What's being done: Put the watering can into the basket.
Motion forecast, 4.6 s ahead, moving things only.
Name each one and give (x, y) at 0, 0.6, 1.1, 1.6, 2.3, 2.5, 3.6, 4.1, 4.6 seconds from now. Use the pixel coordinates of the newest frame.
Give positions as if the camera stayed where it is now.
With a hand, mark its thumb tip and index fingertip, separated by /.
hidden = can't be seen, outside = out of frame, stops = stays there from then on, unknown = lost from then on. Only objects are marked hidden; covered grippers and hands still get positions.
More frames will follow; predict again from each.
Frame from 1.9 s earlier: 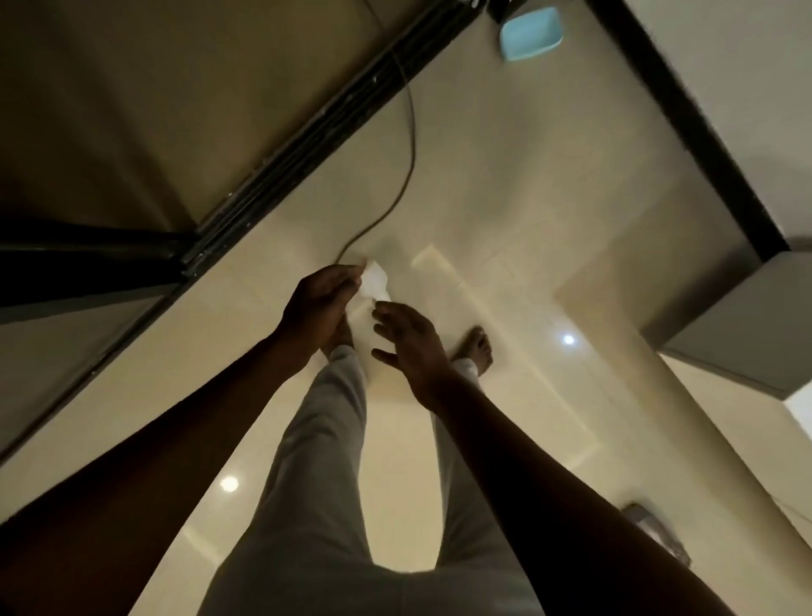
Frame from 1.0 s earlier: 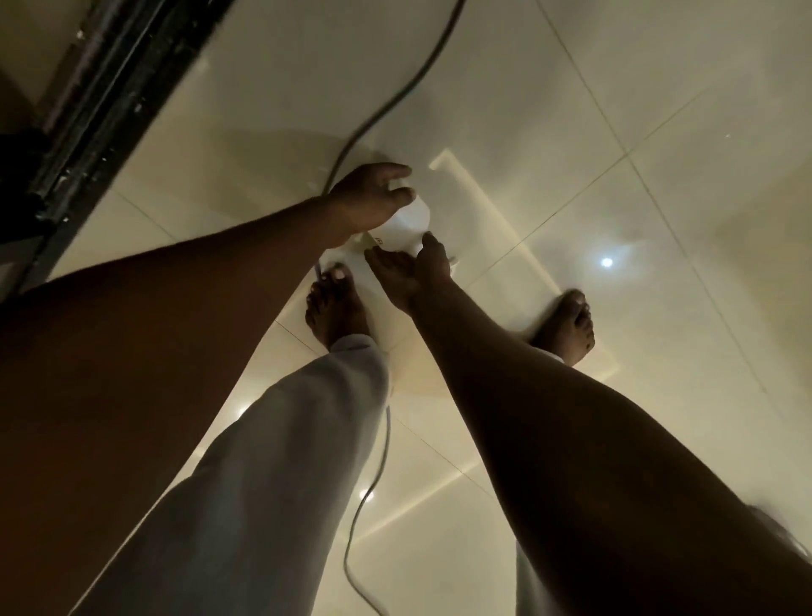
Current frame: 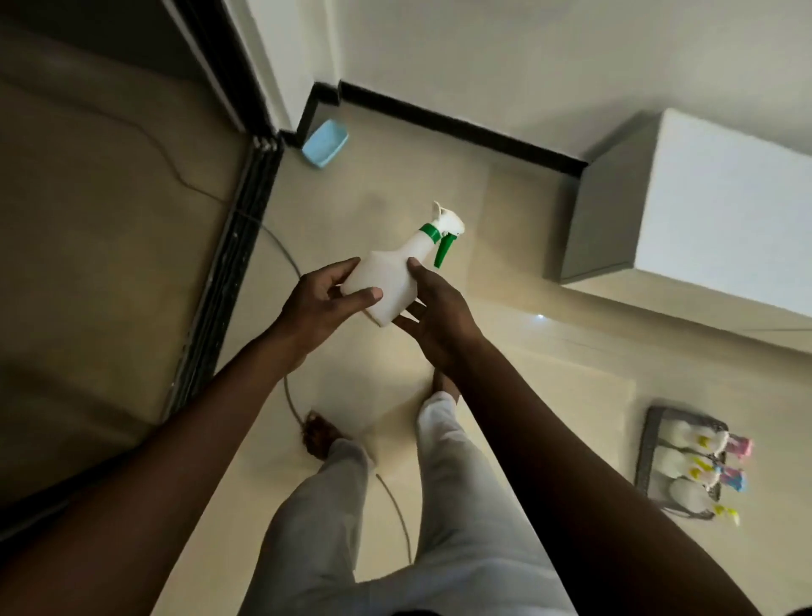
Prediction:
white spray bottle with green trigger: (390, 278) (773, 293) outside outside outside (811, 536) (680, 497) (687, 497) (687, 497)
left hand: (379, 291)/(376, 262) (760, 311)/(748, 254) outside outside outside (793, 531)/(786, 513) (675, 492)/(662, 485) (677, 483)/(685, 490) (701, 409)/(698, 404)
right hand: (408, 264)/(397, 269) outside/(783, 269) outside outside outside (801, 533)/outside (677, 497)/(683, 505) (679, 504)/(688, 510) (691, 526)/(685, 529)

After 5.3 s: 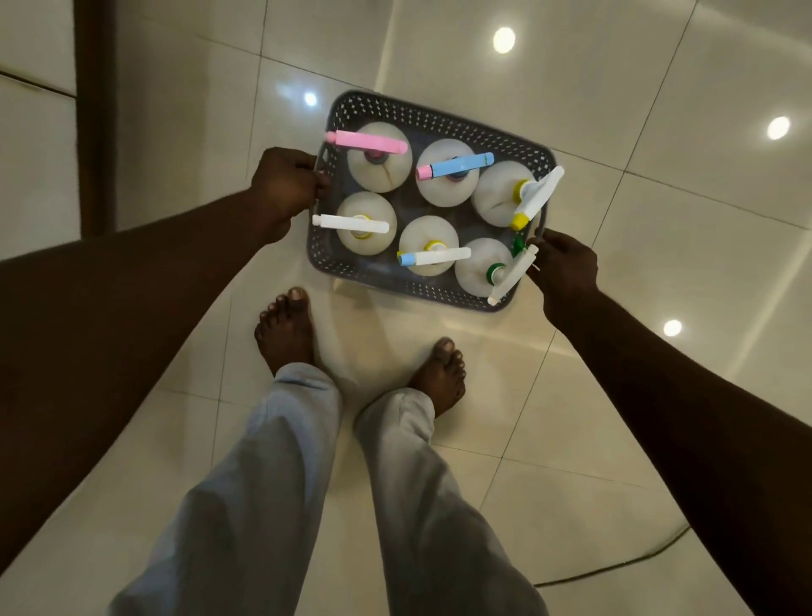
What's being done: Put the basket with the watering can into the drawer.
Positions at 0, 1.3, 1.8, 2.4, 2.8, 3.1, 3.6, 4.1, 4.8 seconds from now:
gray perforated plastic basket: (429, 201) hidden outside outside outside stops
white cabinet drawer: (35, 165) hidden hidden hidden hidden hidden outside outside (70, 454)

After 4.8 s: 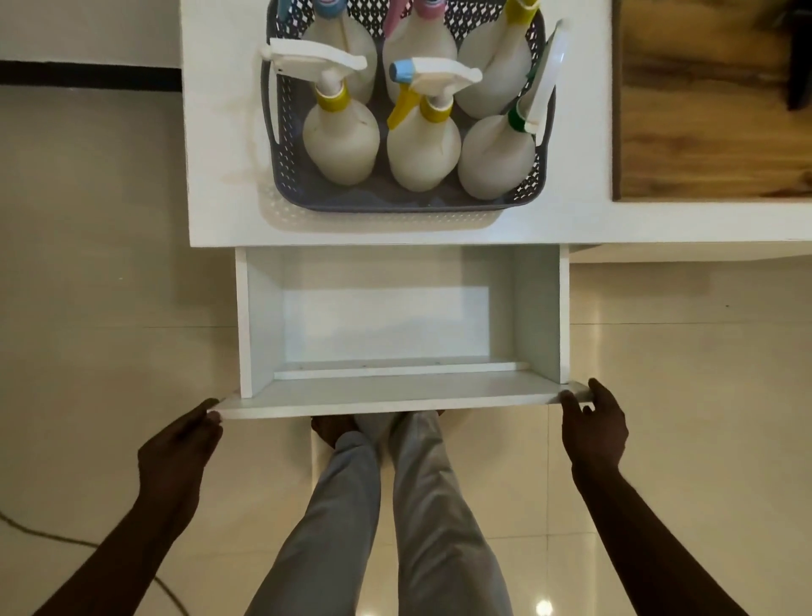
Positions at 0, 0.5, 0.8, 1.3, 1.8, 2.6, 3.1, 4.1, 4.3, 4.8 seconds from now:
gray perforated plastic basket: (409, 102) (409, 102) (409, 102) (409, 105) (412, 153) (413, 379) (408, 347) (401, 320) (401, 318) (400, 312)
left hand: (215, 419)/(210, 404) (208, 433)/(201, 414) (164, 216)/(162, 200) (262, 80)/(275, 71) (249, 137)/(260, 118) (270, 372)/(279, 354) (302, 344)/(305, 333) (317, 332)/(323, 327) (319, 328)/(328, 326) (219, 441)/(203, 416)
right hand: (563, 390)/(590, 381) (567, 408)/(589, 394) (588, 243)/(597, 221) (548, 102)/(541, 95) (563, 166)/(553, 154) (548, 376)/(541, 359) (506, 351)/(503, 340) (485, 328)/(479, 319) (486, 328)/(480, 316) (580, 413)/(590, 397)

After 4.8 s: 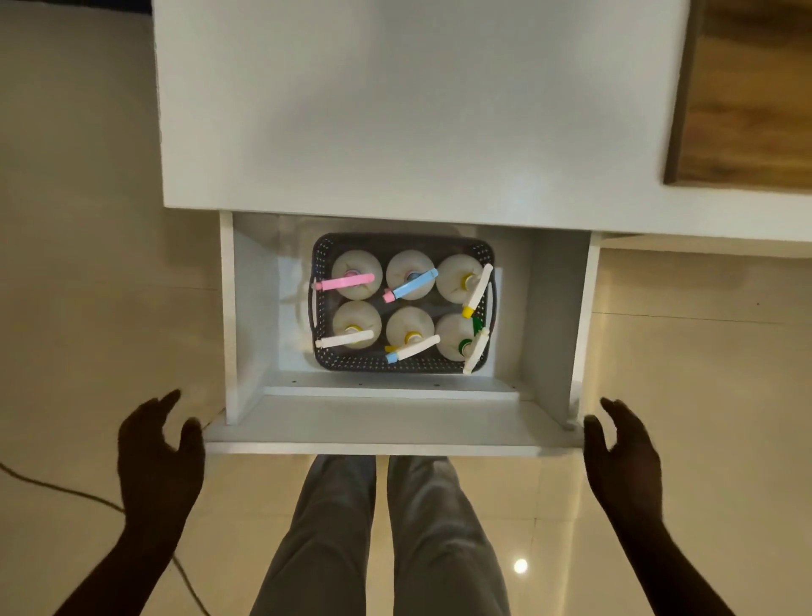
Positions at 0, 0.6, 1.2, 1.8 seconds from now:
white cabinet drawer: (403, 349) (403, 337) (405, 288) (399, 229)
left hand: (197, 423)/(181, 395) (205, 428)/(192, 416) (202, 317)/(190, 312) (198, 186)/(203, 202)
right hand: (591, 421)/(603, 403) (587, 434)/(580, 421) (599, 332)/(593, 328) (588, 219)/(584, 226)

